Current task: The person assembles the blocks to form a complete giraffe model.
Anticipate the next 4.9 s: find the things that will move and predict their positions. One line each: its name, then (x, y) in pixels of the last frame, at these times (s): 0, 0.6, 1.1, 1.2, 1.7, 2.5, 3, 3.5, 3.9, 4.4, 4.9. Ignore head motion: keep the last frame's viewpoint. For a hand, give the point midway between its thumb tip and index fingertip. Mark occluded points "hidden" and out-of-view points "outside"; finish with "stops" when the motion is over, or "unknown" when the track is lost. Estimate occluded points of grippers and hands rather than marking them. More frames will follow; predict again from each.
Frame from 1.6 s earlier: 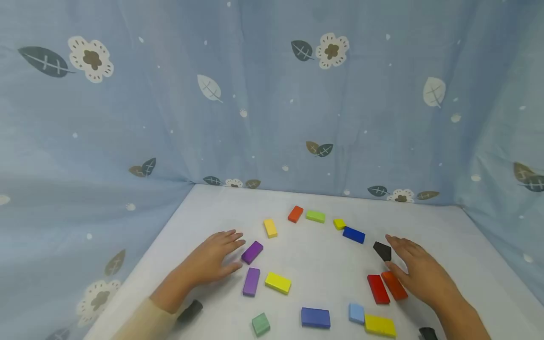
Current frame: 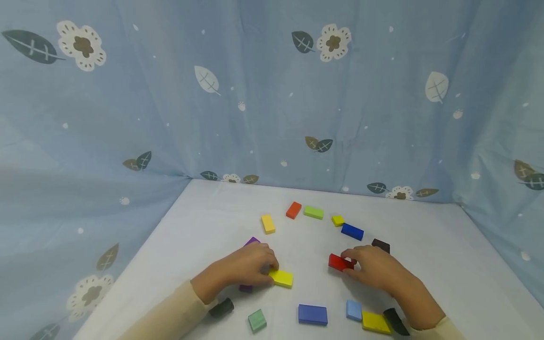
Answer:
yellow rectangular block: (280, 279) (285, 275) (289, 272) (291, 270) (292, 266) stops
red rectangular block: (341, 263) (312, 254) (305, 253) (303, 251) (300, 247) (295, 249) stops
left hand: (274, 281) (277, 278) (281, 275) (282, 274) (283, 270) (286, 267) (286, 266) (286, 266) (288, 260) stops
right hand: (343, 273) (313, 262) (305, 259) (304, 257) (301, 252) (299, 252) (297, 254) (298, 255) (297, 261) (297, 261) (335, 261)

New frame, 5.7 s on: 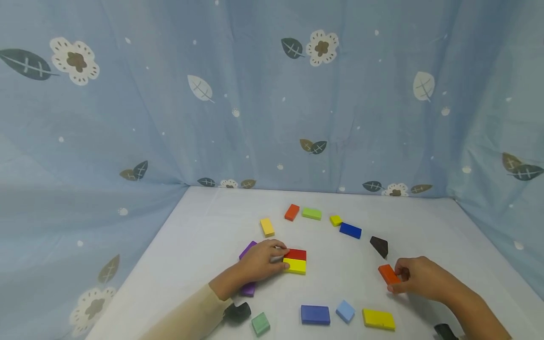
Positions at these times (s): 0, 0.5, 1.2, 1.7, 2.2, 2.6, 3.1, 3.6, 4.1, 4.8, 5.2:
yellow rectangular block: (294, 266) (294, 268) (293, 274) (294, 274) (294, 274) (294, 274) (294, 275) (294, 279) (294, 281) stops
red rectangular block: (295, 254) (294, 256) (294, 262) (294, 262) (295, 262) (295, 262) (295, 262) (295, 267) stops
orange rectangular block: (392, 278) (365, 276) (332, 279) (323, 278) (318, 278) (318, 278) (318, 277) (319, 281) (317, 283) stops
left hand: (288, 261) (287, 263) (287, 271) (287, 272) (288, 271) (289, 271) (290, 274) (291, 278) (290, 281) stops
right hand: (392, 287) (369, 283) (334, 284) (324, 282) (319, 281) (319, 281) (319, 280) (319, 283) (319, 287) stops

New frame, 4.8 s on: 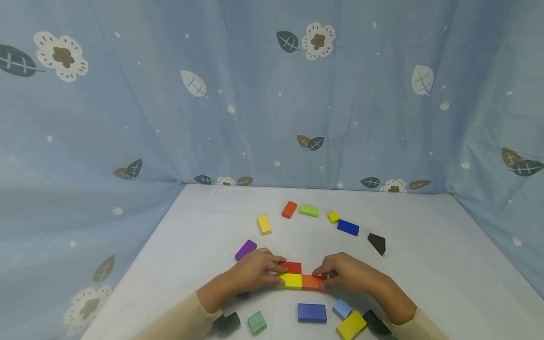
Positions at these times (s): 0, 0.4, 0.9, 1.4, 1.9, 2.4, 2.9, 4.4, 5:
light blue square block: (342, 309) (342, 309) (342, 309) (342, 309) (342, 309) (355, 309) (388, 301) stops
yellow rectangular block: (351, 326) (351, 326) (351, 326) (351, 326) (353, 335) (368, 330) (401, 320) (411, 322) (411, 322)
right hand: (314, 286) (314, 287) (314, 286) (321, 284) (340, 317) (355, 319) (389, 310) (315, 320) (313, 321)

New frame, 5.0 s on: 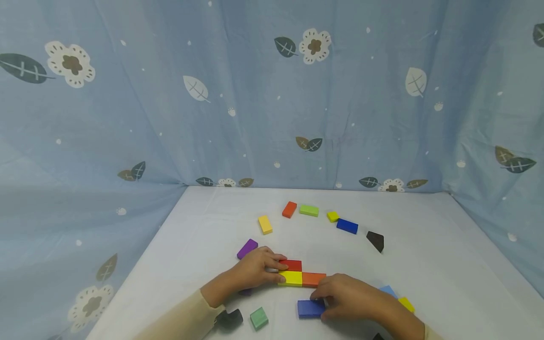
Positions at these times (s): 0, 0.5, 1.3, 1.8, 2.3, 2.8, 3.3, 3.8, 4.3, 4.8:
indigo blue rectangular block: (311, 309) (313, 308) (320, 271) (318, 262) (316, 264) (314, 266) stops
right hand: (314, 316) (316, 313) (324, 277) (320, 267) (319, 268) (313, 274) (313, 277) stops

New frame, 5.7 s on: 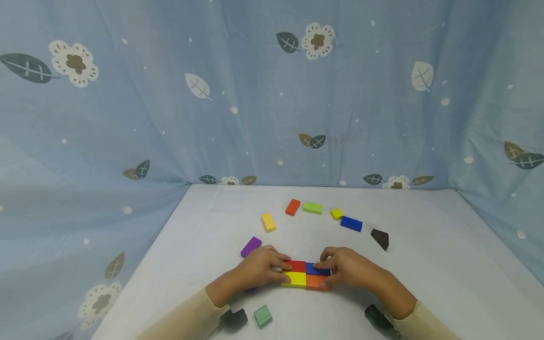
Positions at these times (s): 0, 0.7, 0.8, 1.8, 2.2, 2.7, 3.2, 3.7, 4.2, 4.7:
right hand: (315, 280) (315, 280) (314, 280) (315, 282) (314, 282) (314, 283) (314, 283) (313, 280) (344, 275) (382, 285)

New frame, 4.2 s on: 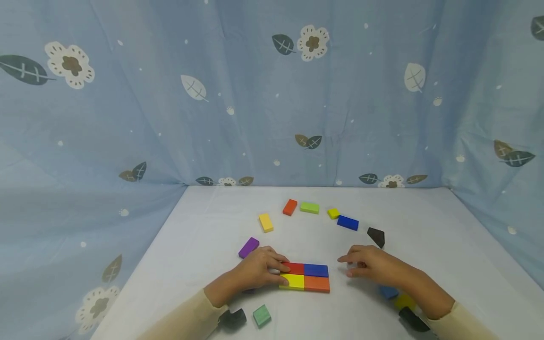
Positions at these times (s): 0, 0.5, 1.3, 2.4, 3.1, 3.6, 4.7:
yellow rectangular block: (405, 303) (405, 303) (413, 308) (370, 311) (344, 313) (338, 311) (331, 306)
right hand: (341, 272) (379, 281) (411, 307) (369, 318) (341, 318) (332, 315) (327, 312)

